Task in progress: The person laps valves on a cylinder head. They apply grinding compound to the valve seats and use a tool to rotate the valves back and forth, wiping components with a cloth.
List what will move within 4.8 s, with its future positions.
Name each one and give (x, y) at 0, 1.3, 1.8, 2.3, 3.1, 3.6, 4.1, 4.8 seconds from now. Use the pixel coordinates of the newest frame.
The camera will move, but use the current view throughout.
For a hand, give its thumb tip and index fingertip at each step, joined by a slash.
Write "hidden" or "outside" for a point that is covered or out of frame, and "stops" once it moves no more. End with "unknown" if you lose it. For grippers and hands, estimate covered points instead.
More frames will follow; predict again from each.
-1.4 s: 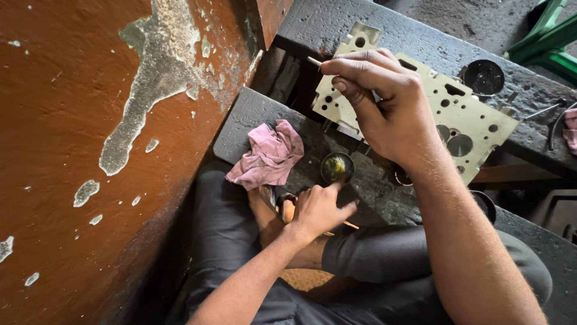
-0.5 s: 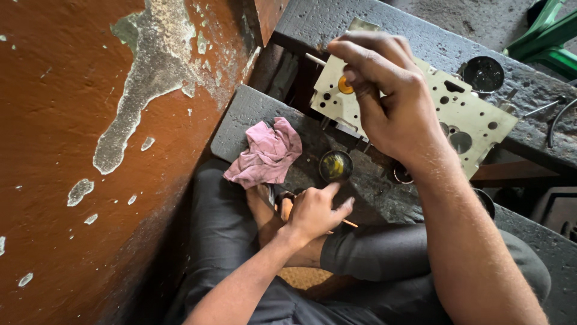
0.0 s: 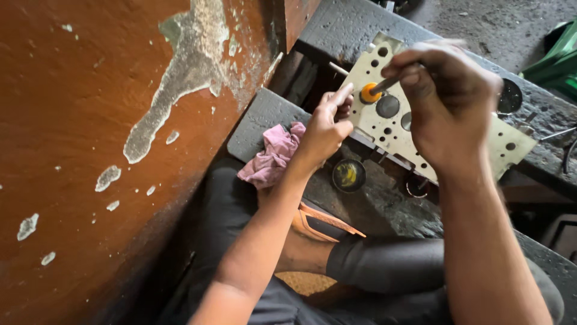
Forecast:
valve lapping stick with orange suction cup: (386, 84) (379, 87) (377, 84) (377, 87) (380, 81) (372, 89) (368, 90) (372, 93)
left hand: (346, 122)/(352, 83) (347, 123)/(359, 89) (350, 123)/(361, 89) (323, 134)/(318, 107) (299, 163)/(290, 144) (297, 162)/(289, 161) (359, 110)/(344, 76) (397, 99)/(382, 89)
right hand: (402, 67)/(395, 62) (366, 81)/(382, 61) (365, 67)/(396, 60) (377, 73)/(379, 65) (367, 73)/(387, 57) (363, 87)/(381, 63) (383, 87)/(423, 20) (506, 29)/(482, 19)

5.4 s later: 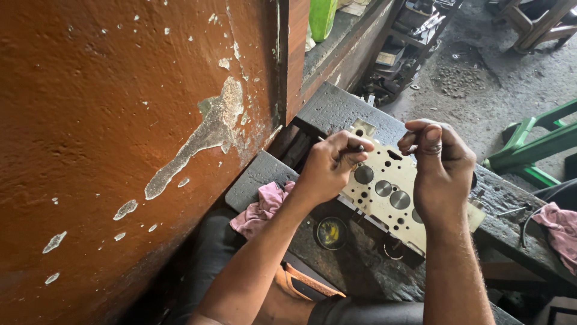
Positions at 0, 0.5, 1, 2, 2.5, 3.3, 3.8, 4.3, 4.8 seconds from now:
valve lapping stick with orange suction cup: (353, 151) (359, 152) (356, 150) (359, 148) (360, 152) (363, 157) (358, 156) (354, 163) (367, 162)
left hand: (372, 150)/(368, 147) (359, 162)/(369, 145) (373, 152)/(353, 146) (370, 155)/(366, 146) (369, 152)/(366, 141) (296, 128)/(290, 128) (377, 122)/(390, 95) (381, 151)/(375, 101) (406, 194)/(380, 139)
right hand: (429, 126)/(409, 129) (428, 126)/(404, 128) (422, 122)/(400, 128) (422, 127)/(398, 134) (418, 124)/(395, 134) (407, 103)/(406, 138) (369, 146)/(363, 137) (350, 146)/(373, 110) (412, 128)/(402, 107)

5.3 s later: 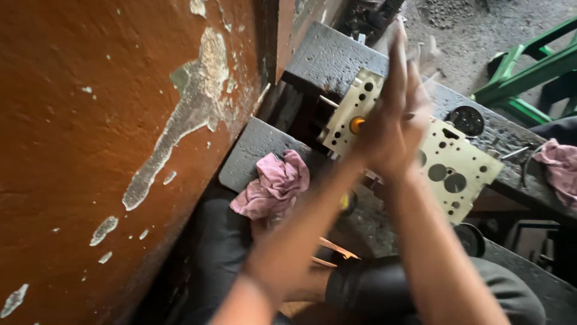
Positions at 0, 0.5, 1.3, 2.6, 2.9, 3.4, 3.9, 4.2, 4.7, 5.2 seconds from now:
valve lapping stick with orange suction cup: (362, 125) (384, 128) (383, 123) (373, 125) (371, 123) (374, 116) (363, 123) (374, 121) (370, 123) (377, 120)
left hand: (422, 97)/(397, 38) (396, 45)/outside (409, 58)/(391, 6) (258, 140)/(260, 122) (287, 139)/(285, 118) (432, 147)/(400, 91) (418, 128)/(385, 67) (420, 148)/(387, 84) (435, 151)/(397, 84) (402, 204)/(367, 151)
right hand: (393, 101)/(399, 65) (393, 118)/(396, 89) (400, 116)/(400, 94) (444, 93)/(428, 118) (435, 96)/(420, 125) (392, 81)/(410, 47) (397, 72)/(413, 48) (429, 30)/(446, 17) (450, 34)/(457, 11) (461, 30)/(446, 8)

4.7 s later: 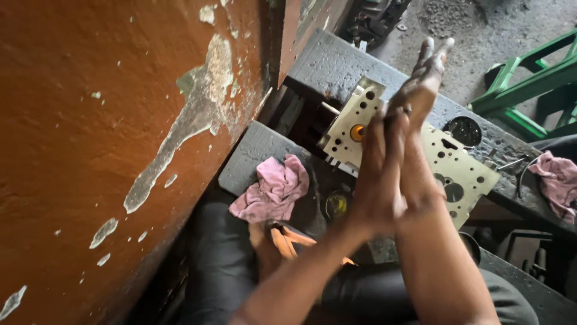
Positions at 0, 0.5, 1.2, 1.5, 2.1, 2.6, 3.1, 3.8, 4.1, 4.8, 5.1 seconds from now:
valve lapping stick with orange suction cup: (362, 132) (370, 129) (356, 131) (355, 127) (360, 129) (346, 135) (357, 113) (355, 137) (371, 124) (363, 126) (363, 127)
left hand: (424, 163)/(389, 97) (391, 214)/(359, 160) (284, 149)/(281, 151) (282, 150)/(279, 152) (280, 148)/(277, 150) (282, 149)/(279, 152) (284, 148)/(280, 148) (282, 144)/(280, 138) (345, 124)/(356, 88) (409, 177)/(376, 107) (402, 125)/(385, 73)
right hand: (441, 49)/(448, 26) (451, 46)/(438, 24) (366, 121)/(357, 118) (352, 132)/(356, 121) (348, 136)/(363, 128) (344, 136)/(353, 129) (352, 122)/(349, 115) (368, 68)/(367, 109) (401, 62)/(362, 77) (382, 72)/(412, 46) (368, 115)/(375, 90)

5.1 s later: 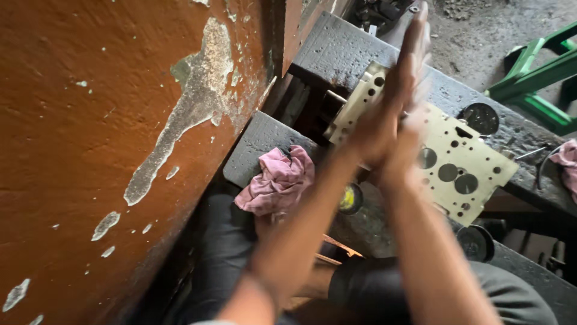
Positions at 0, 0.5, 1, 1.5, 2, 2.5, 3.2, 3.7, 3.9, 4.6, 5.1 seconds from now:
valve lapping stick with orange suction cup: (390, 107) (389, 108) (397, 110) (384, 120) (378, 123) (388, 127) (392, 129) (390, 135) (388, 130) (388, 115) (387, 120)
left hand: (432, 104)/(416, 48) (456, 168)/(414, 85) (432, 189)/(393, 119) (291, 154)/(282, 143) (347, 224)/(338, 192) (372, 234)/(352, 214) (372, 232)/(356, 214) (341, 174)/(342, 140) (346, 135)/(359, 105) stops
right hand: (394, 96)/(402, 69) (444, 47)/(445, 29) (511, 18)/outside (430, 60)/(423, 100) (422, 78)/(415, 115) (426, 79)/(417, 112) (426, 85)/(418, 127) (394, 129)/(388, 116) (387, 116)/(397, 105) (388, 104)/(411, 109) (396, 105)/(396, 102)

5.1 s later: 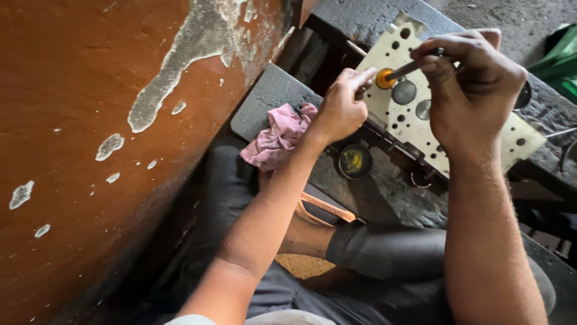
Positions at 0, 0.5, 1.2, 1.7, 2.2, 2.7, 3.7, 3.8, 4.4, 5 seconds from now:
valve lapping stick with orange suction cup: (408, 68) (423, 59) (417, 56) (463, 42) (478, 38) (441, 62) outside outside (574, 244) (453, 84)
metal engine valve: hidden hidden hidden (400, 80) (375, 102) (355, 121) (494, 208) (490, 206) (485, 208) (359, 120)
crumpled pink cloth: (278, 135) (278, 135) (278, 135) (294, 137) (284, 144) (316, 155) (272, 130) stops
small red-rimmed cup: (421, 177) (421, 177) (421, 177) (421, 177) (421, 177) (425, 177) (432, 178) (431, 175) (404, 189) (322, 136)
left hand: (356, 98)/(375, 67) (356, 103)/(380, 69) (335, 108)/(339, 81) (269, 152)/(271, 138) (291, 114)/(288, 120) (346, 147)/(331, 144) (427, 201)/(416, 169) (427, 195)/(417, 166) (405, 202)/(395, 175) (328, 148)/(312, 124)
right hand: (421, 50)/(421, 47) (457, 41)/(440, 41) (402, 57)/(452, 49) (429, 63)/(430, 53) (472, 33)/(458, 54) (412, 63)/(401, 81) outside outside outside/(568, 247) (397, 87)/(405, 95)

